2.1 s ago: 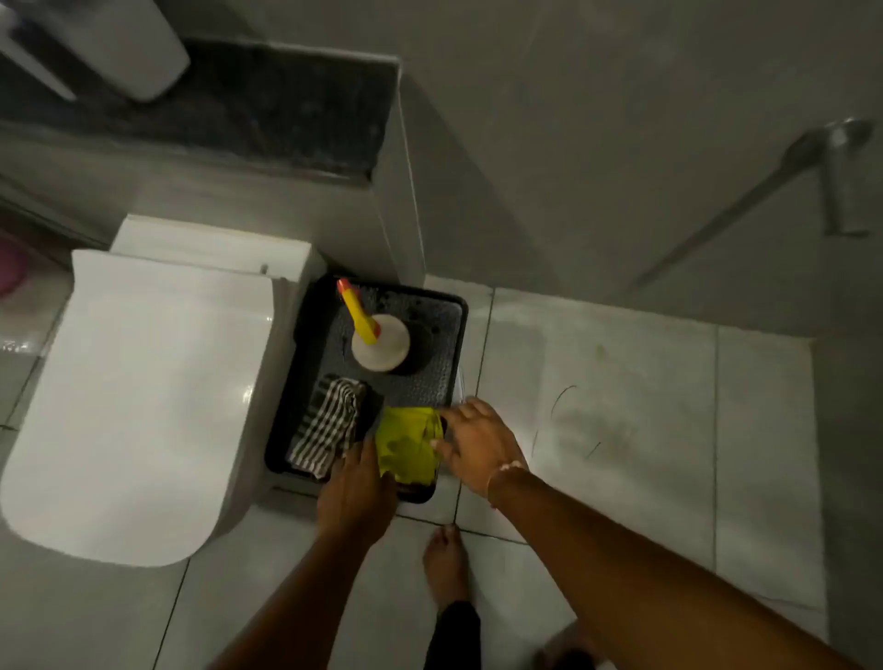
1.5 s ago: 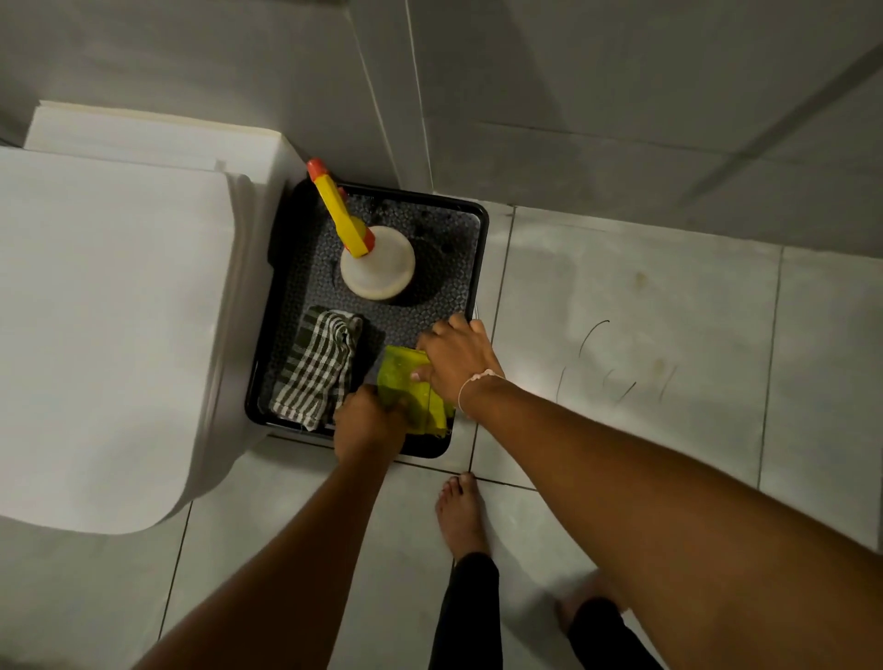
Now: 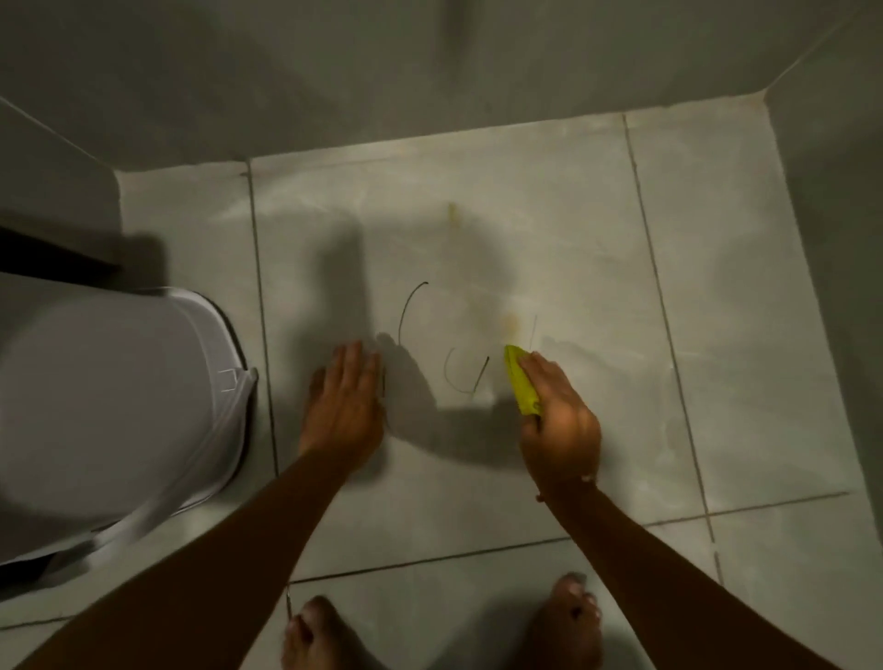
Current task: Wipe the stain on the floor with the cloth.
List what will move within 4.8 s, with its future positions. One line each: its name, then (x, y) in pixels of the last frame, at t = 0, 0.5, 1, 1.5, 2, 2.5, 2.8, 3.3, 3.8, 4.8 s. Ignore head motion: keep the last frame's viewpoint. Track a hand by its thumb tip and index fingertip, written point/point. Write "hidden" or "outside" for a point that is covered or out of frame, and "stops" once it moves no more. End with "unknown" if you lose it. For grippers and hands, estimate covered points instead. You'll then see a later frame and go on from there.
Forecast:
yellow cloth: (523, 380) (545, 342) (565, 346) (548, 284) (530, 261) (509, 192) (507, 205) (435, 260) (470, 287) (499, 293)
left hand: (376, 397)/(369, 349) (362, 340)/(349, 300) (366, 328)/(352, 289) (363, 328)/(351, 290) stops
right hand: (533, 391)/(526, 357) (518, 377)/(535, 322) (564, 387)/(557, 328) (518, 318)/(526, 262) (524, 297)/(511, 243) (487, 225)/(485, 175) (481, 238)/(487, 185) (437, 300)/(406, 254) (460, 329)/(444, 273) (492, 335)/(471, 286)

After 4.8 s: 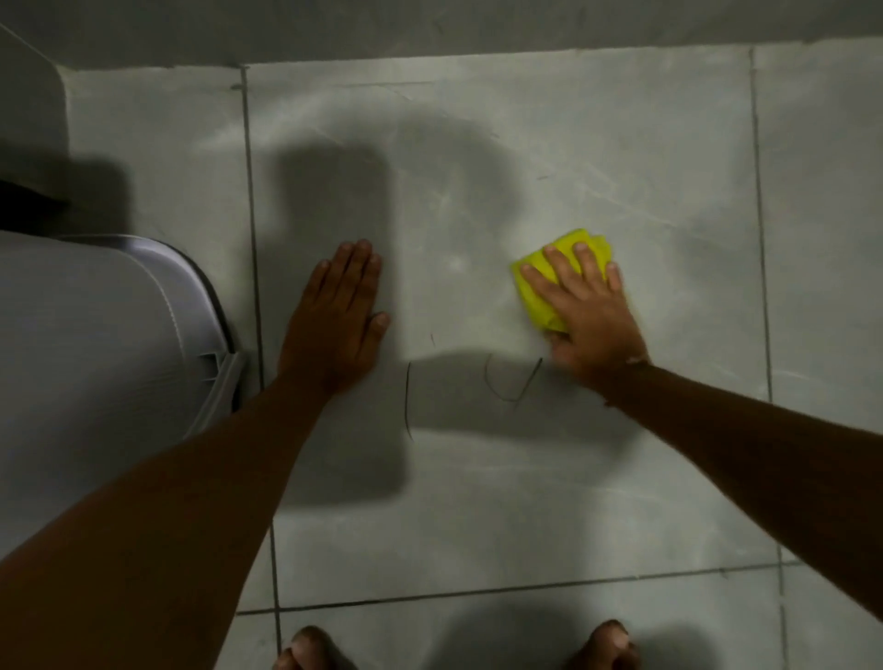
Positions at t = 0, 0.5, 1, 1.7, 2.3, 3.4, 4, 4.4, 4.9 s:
yellow cloth: (563, 279) (537, 418) (584, 368) (476, 327) (466, 359) (602, 368) (565, 336) (593, 291) (490, 340)
right hand: (548, 332)/(528, 266) (549, 455)/(500, 415) (535, 403)/(558, 340) (454, 373)/(429, 321) (460, 419)/(420, 358) (590, 407)/(575, 348) (546, 373)/(535, 321) (543, 317)/(567, 260) (481, 378)/(458, 335)

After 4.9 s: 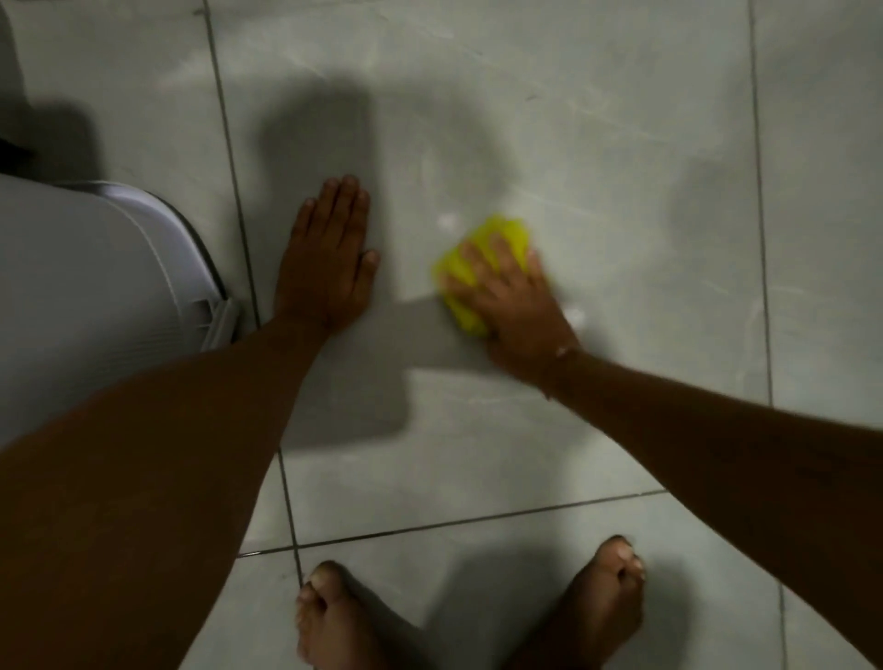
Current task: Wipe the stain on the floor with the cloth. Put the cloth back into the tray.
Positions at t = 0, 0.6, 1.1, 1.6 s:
yellow cloth: (484, 272) (524, 355) (537, 434) hidden
left hand: (370, 252)/(360, 195) (369, 259)/(357, 199) (423, 430)/(430, 353) unknown
right hand: (477, 312)/(452, 270) (542, 395)/(491, 356) (545, 407)/(544, 358) unknown

